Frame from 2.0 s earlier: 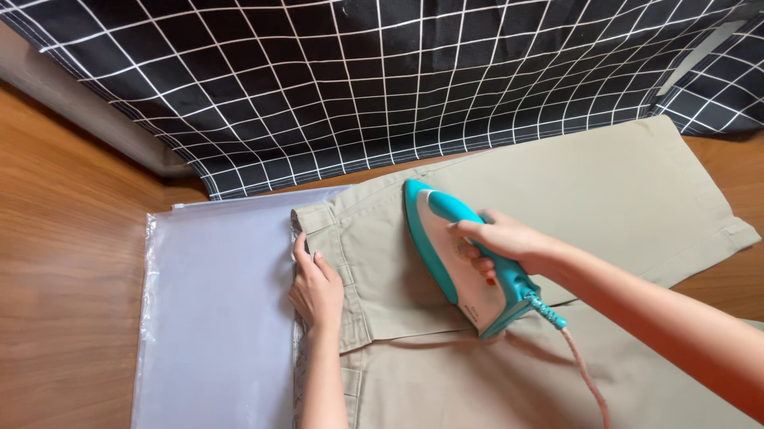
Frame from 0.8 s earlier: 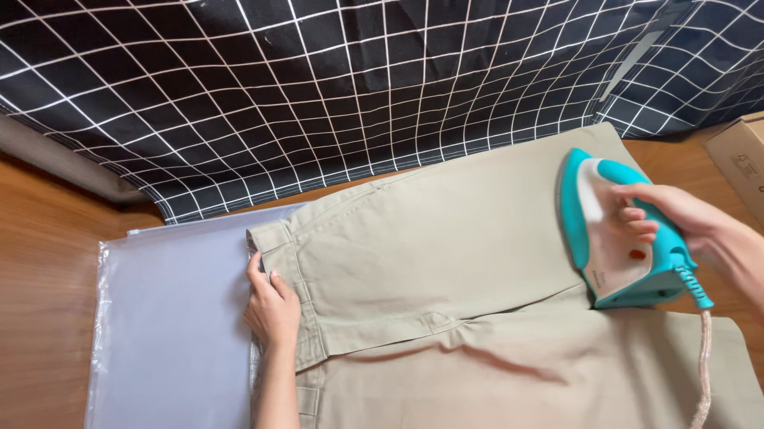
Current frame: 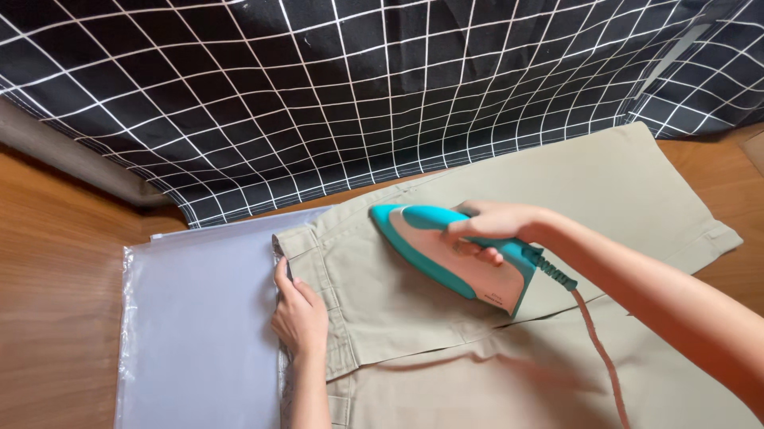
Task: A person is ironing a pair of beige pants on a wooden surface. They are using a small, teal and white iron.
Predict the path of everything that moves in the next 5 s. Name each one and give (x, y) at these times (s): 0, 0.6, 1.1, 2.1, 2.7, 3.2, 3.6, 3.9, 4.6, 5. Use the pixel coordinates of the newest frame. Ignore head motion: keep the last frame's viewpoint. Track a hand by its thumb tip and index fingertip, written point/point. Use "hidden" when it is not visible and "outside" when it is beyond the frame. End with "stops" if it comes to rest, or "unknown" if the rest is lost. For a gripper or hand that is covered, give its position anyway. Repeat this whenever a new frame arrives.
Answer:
teal and white iron: (460, 254) (619, 220) (625, 226) (495, 289) (684, 234) (513, 268) (417, 275) (508, 250) (623, 257) outside
left hand: (296, 282)/(282, 260) (296, 285)/(282, 264) (295, 285)/(283, 264) (296, 283)/(288, 260) (296, 286)/(286, 265) (297, 283)/(286, 263) (297, 285)/(289, 256) (295, 286)/(286, 260) (287, 285)/(262, 268) (319, 394)/(325, 382)
right hand: (448, 243)/(472, 245) (609, 182)/(639, 197) (620, 194)/(646, 212) (510, 304)/(518, 297) (688, 196)/(705, 206) (499, 246)/(528, 259) (392, 260)/(409, 268) (490, 224)/(520, 240) (637, 192)/(656, 213) outside

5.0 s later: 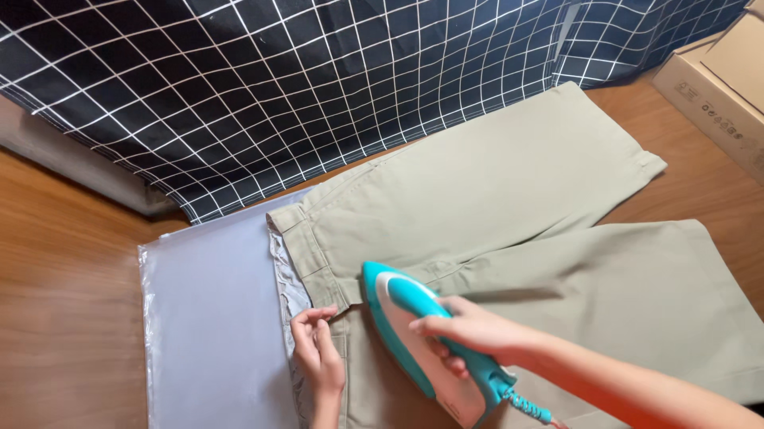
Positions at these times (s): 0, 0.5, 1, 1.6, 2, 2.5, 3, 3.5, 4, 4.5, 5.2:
teal and white iron: (432, 343) (470, 385) (647, 390) (654, 362) (620, 354) (729, 325) (590, 351) (687, 315) (602, 379) (422, 420) (647, 380)
left hand: (318, 324)/(322, 314) (381, 330)/(372, 299) (392, 333)/(377, 300) (479, 324)/(469, 288) (497, 318)/(489, 284) (498, 320)/(490, 284) (494, 320)/(489, 285) (494, 320)/(487, 286) (366, 341)/(375, 320) (321, 350)/(324, 320) (374, 347)/(361, 313)
right hand: (412, 327)/(435, 336) (445, 367)/(469, 374) (628, 369)/(657, 378) (644, 325)/(665, 340) (601, 322)/(623, 337) (729, 284)/(730, 295) (582, 316)/(601, 346) (701, 262)/(709, 282) (585, 373)/(608, 376) (392, 412)/(412, 412) (630, 365)/(661, 373)

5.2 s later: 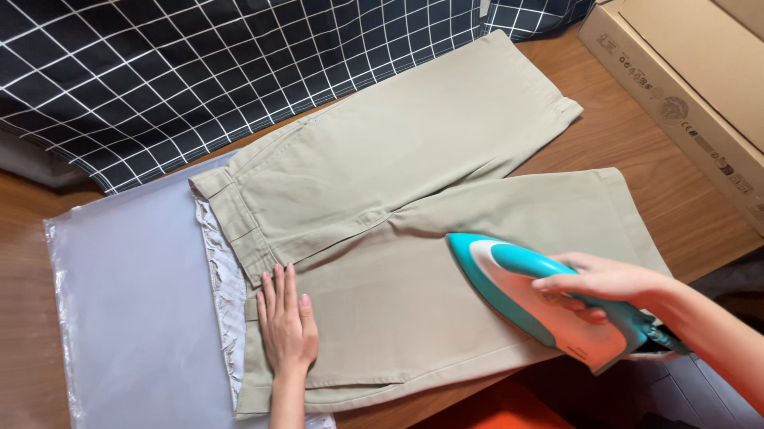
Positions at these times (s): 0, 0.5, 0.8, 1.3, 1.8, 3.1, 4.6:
teal and white iron: (547, 300) (586, 264) (510, 279) (605, 252) (392, 348) (604, 274) (754, 200)
left hand: (302, 297)/(289, 266) (308, 295)/(295, 264) (307, 296)/(297, 266) (305, 298)/(296, 269) (226, 304)/(251, 275) (298, 299)/(282, 269) (295, 303)/(280, 274)
right hand: (533, 289)/(559, 293) (589, 219)/(600, 237) (496, 248)/(521, 270) (613, 203)/(621, 219) (375, 361)/(386, 358) (606, 233)/(612, 243) outside

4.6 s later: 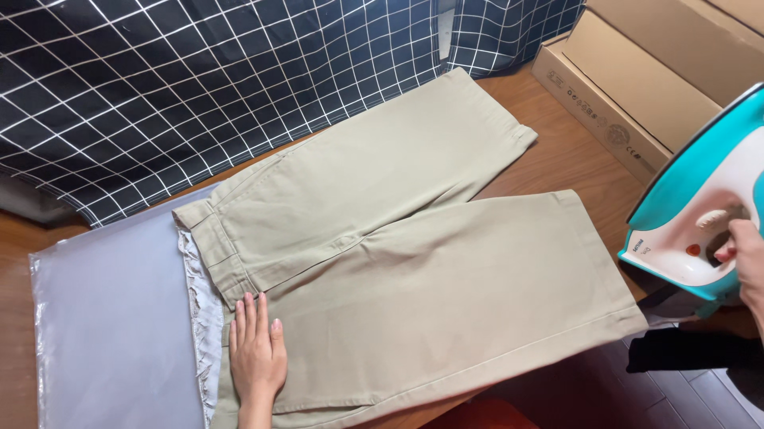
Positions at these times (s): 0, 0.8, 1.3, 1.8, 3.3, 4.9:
teal and white iron: (704, 212) (676, 201) (665, 214) (694, 190) stops
beige pants: (384, 238) (384, 238) (384, 238) (384, 243) (439, 240) outside
left hand: (275, 323)/(261, 296) (281, 326)/(266, 295) (259, 335)/(212, 332) (232, 363)/(233, 362) (250, 232)/(230, 205) unknown
right hand: (732, 228)/(727, 250) (704, 214)/(680, 232) (696, 222)/(702, 236) (630, 226)/(658, 206) (461, 254)/(447, 256) unknown

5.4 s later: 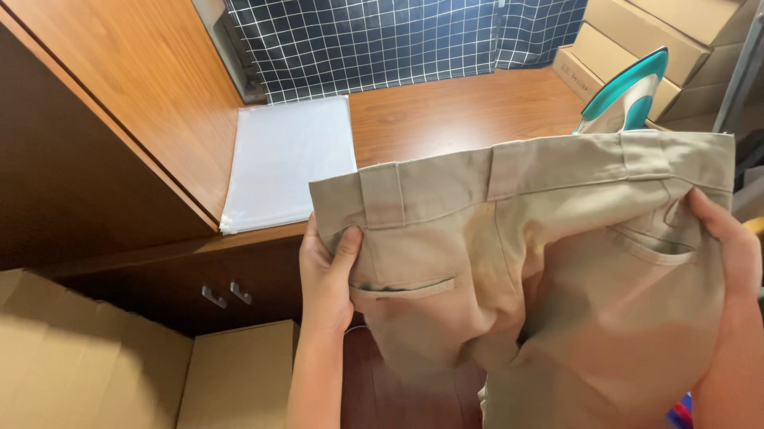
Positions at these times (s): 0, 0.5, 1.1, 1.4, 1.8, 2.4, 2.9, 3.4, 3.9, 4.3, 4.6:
beige pants: (531, 268) (485, 305) (491, 301) (506, 307) (528, 298) (508, 306) (468, 294) (424, 304) (486, 166) (453, 127) (429, 135)
left hand: (361, 223)/(344, 199) (323, 303)/(317, 268) (401, 403)/(419, 384) (468, 350)/(459, 309) (515, 338)/(495, 283) (475, 292)/(471, 289) (459, 238)/(449, 244) (465, 242)/(469, 240) (458, 92)/(452, 109) (401, 72)/(408, 79) (366, 104)/(368, 111)
right hand: (751, 187)/(722, 185) (628, 212)/(612, 209) (566, 187)/(561, 202) (560, 196)/(546, 206) (567, 196)/(550, 215) (561, 211)/(543, 210) (583, 208)/(586, 221) (534, 242)/(527, 246) (583, 14)/(586, 31) (466, 15)/(475, 32) (397, 57)/(404, 62)

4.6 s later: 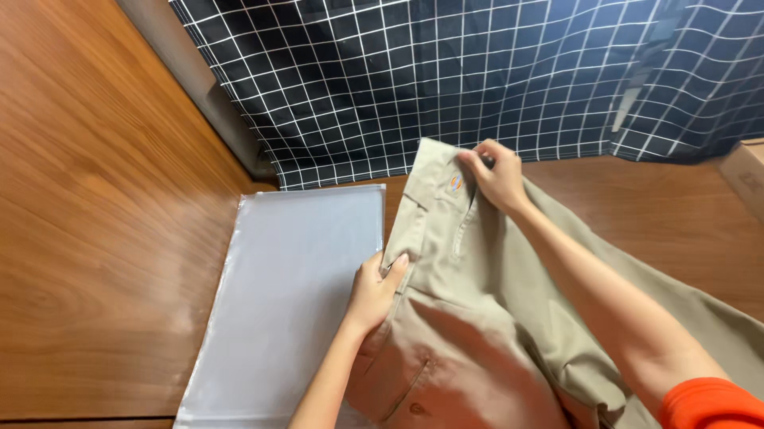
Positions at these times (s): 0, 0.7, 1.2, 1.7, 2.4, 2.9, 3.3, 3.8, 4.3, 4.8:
beige pants: (513, 310) (486, 279) (500, 278) (487, 253) (490, 257) (496, 261) (498, 261) (499, 262) (506, 253) (494, 231)
left hand: (406, 256)/(410, 259) (362, 249)/(360, 259) (369, 252)/(365, 249) (366, 230)/(360, 233) (370, 242)/(352, 250) (350, 246)/(340, 252) (356, 254)/(335, 267) (349, 264)/(326, 266) (372, 222)/(370, 207) (340, 183)/(334, 183)
right hand: (460, 153)/(470, 158) (498, 208)/(494, 205) (549, 235)/(558, 214) (527, 193)/(534, 175) (535, 360)/(566, 351) (604, 275)/(606, 284) (626, 319)/(654, 313) (633, 247)/(638, 241) (616, 197)/(613, 189) (606, 142)/(614, 138)

